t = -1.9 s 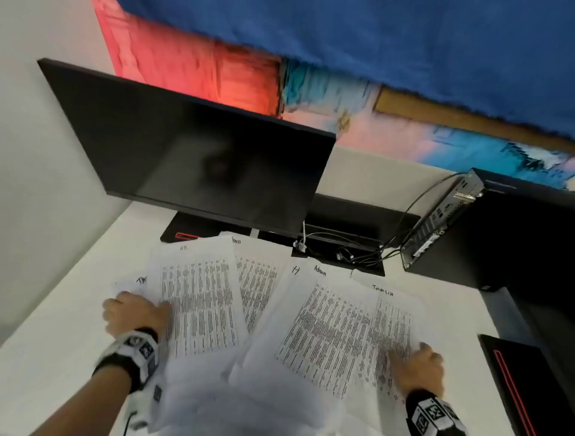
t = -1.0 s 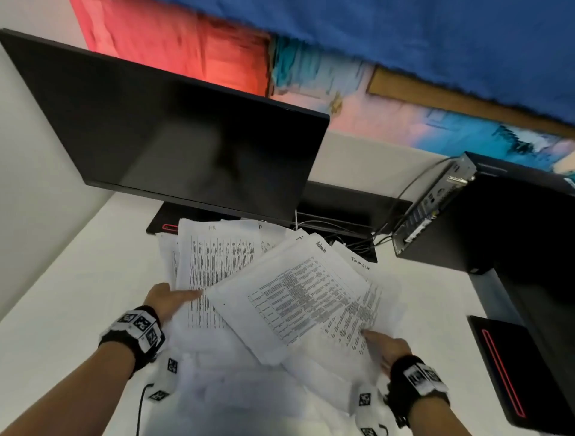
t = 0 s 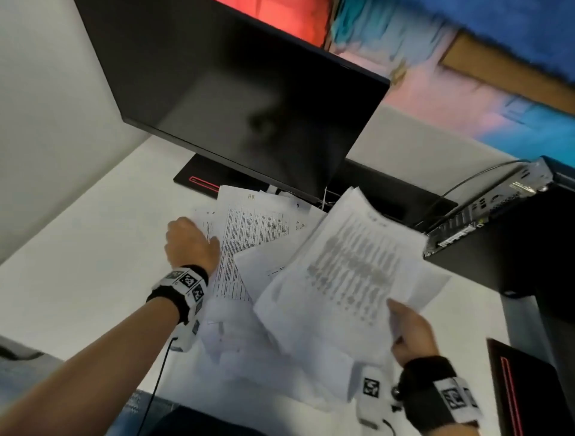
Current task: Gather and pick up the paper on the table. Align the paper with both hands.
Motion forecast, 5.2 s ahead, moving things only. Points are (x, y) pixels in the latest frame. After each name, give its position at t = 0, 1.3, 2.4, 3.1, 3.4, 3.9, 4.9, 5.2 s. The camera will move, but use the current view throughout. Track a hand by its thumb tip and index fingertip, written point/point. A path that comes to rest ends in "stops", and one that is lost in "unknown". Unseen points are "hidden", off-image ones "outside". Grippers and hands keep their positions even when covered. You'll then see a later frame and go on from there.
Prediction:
stack of printed white papers: (310, 288) (285, 283) (302, 283) (362, 227) (371, 129) (310, 218) (306, 135) (326, 202)
left hand: (217, 238)/(192, 230) (232, 256)/(207, 246) (268, 277)/(244, 257) (299, 237)/(320, 192) (273, 169)/(273, 132) (270, 216)/(263, 187) (237, 138)/(245, 122) (206, 155)/(210, 144)
right hand: (399, 300)/(386, 298) (352, 303)/(390, 314) (328, 296)/(335, 294) (400, 261)/(385, 250) (408, 205)/(412, 186) (327, 241)/(340, 219) (343, 240)/(351, 238) (380, 234)/(384, 216)

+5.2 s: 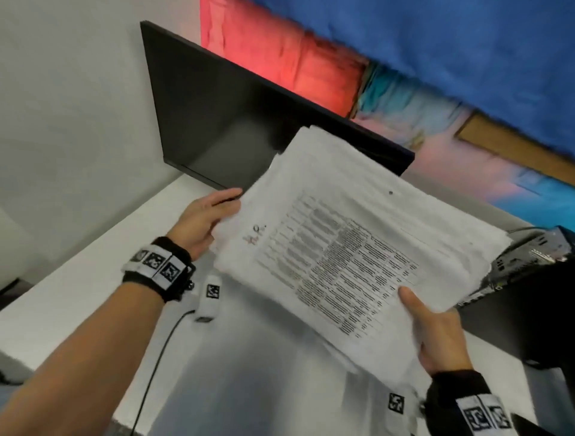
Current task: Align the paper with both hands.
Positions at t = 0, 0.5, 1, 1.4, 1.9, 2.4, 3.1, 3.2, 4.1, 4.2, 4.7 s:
stack of printed white papers: (350, 256) (323, 256) (315, 272) (311, 272) (326, 265) (324, 274) (317, 269) (322, 267) (332, 250) (332, 254) (320, 276)
left hand: (242, 204)/(245, 193) (270, 237)/(262, 220) (267, 233)/(259, 228) (257, 208)/(248, 220) (282, 237)/(277, 231) (264, 210)/(261, 226) (278, 244)/(276, 233) (280, 245)/(279, 233) (276, 219)/(269, 206) (275, 226)/(267, 212) (272, 255)/(262, 242)
right hand: (402, 292)/(405, 275) (366, 306)/(381, 287) (362, 301)/(380, 278) (374, 303)/(379, 268) (369, 298)/(379, 285) (412, 267)/(401, 278) (369, 295)/(402, 273) (375, 302)/(404, 280) (380, 280)/(383, 270) (380, 280)/(385, 270) (369, 304)/(372, 295)

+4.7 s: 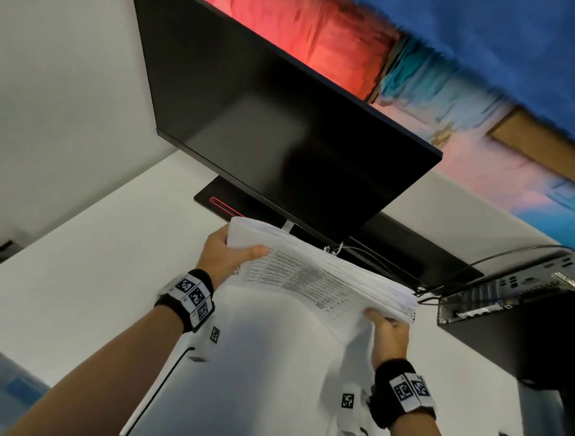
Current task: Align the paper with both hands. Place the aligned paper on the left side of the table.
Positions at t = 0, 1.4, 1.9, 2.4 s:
stack of printed white papers: (316, 277) (362, 273) (341, 280) (250, 248)
left hand: (266, 250)/(257, 234) (334, 216)/(278, 144) (289, 271)/(279, 263) (198, 227)/(201, 230)
right hand: (366, 311)/(370, 302) (384, 293)/(389, 271) (332, 318)/(342, 304) (273, 277)/(272, 275)

